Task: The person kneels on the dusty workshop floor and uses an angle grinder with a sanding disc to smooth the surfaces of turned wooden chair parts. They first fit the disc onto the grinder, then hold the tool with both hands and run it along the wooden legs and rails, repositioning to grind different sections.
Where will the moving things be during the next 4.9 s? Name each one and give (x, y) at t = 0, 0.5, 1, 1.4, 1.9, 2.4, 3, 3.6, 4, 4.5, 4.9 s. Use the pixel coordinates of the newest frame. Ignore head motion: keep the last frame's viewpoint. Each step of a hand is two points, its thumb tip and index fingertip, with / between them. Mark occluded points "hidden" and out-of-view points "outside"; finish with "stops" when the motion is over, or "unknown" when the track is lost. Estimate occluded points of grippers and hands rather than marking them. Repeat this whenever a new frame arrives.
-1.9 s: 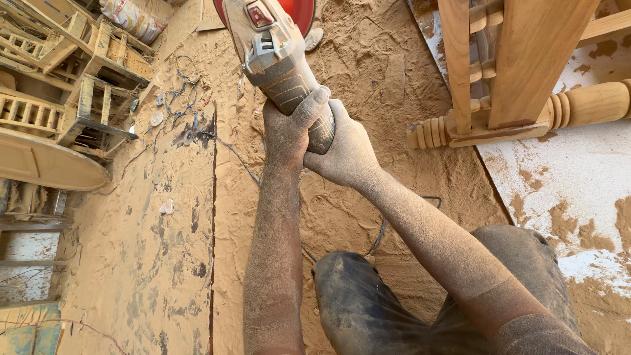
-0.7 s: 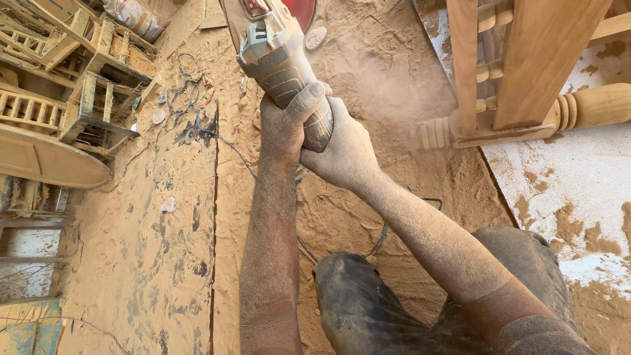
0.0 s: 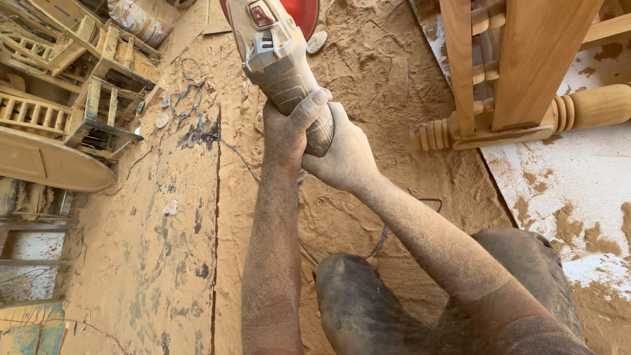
angle grinder with red sanding disc: (276, 58) (275, 66) (291, 70) (283, 67) (277, 61) (287, 69) (279, 76) (278, 54) (276, 66) (324, 46) (325, 45)
left hand: (321, 97)/(312, 83) (318, 103)/(304, 89) (333, 104)/(317, 90) (326, 101)/(312, 87) (321, 95)/(303, 82) (329, 101)/(313, 87) (322, 107)/(305, 93) (322, 93)/(313, 80) (325, 103)/(313, 92) (363, 98)/(340, 76) (364, 96)/(343, 76)
right hand: (298, 157)/(322, 108) (297, 163)/(315, 112) (300, 155)/(323, 92) (302, 154)/(321, 103) (299, 155)/(315, 107) (303, 155)/(321, 97) (303, 159)/(318, 110) (296, 152)/(322, 103) (301, 160)/(320, 109) (315, 152)/(344, 94) (317, 150)/(346, 92)

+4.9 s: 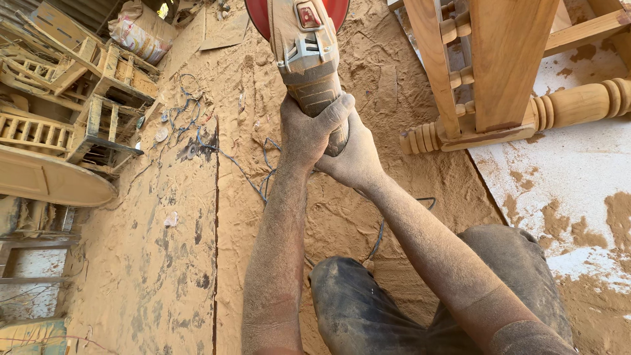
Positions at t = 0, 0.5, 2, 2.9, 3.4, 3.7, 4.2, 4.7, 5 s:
angle grinder with red sanding disc: (308, 56) (319, 72) (341, 59) (315, 64) (319, 50) (306, 79) (285, 151) (273, 252) (181, 281)
left hand: (346, 103)/(327, 85) (356, 113)/(331, 86) (385, 106)/(334, 89) (364, 108)/(324, 82) (364, 97)/(329, 75) (351, 123)/(330, 105) (321, 159)/(307, 145) (298, 278)/(303, 253) outside/(227, 321)
right hand: (305, 154)/(330, 99) (308, 159)/(328, 103) (329, 157)/(330, 108) (317, 167)/(321, 113) (317, 156)/(325, 105) (316, 169)/(331, 127) (316, 207)/(322, 170) outside/(317, 296) outside

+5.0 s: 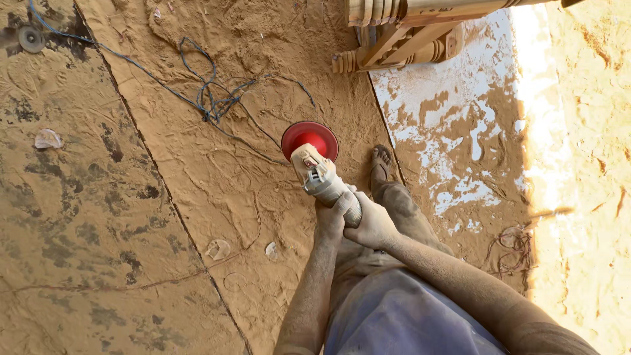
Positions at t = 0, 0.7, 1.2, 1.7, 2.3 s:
angle grinder with red sanding disc: (317, 172) (377, 113) (361, 83) (352, 91) (353, 99)
left hand: (349, 194)/(340, 180) (415, 136)/(391, 130) (392, 107)/(358, 100) (385, 111)/(353, 105) (381, 118)/(353, 108)
right hand: (344, 227)/(349, 197) (394, 181)/(390, 148) (364, 136)/(357, 103) (359, 143)/(350, 116) (359, 138)/(349, 115)

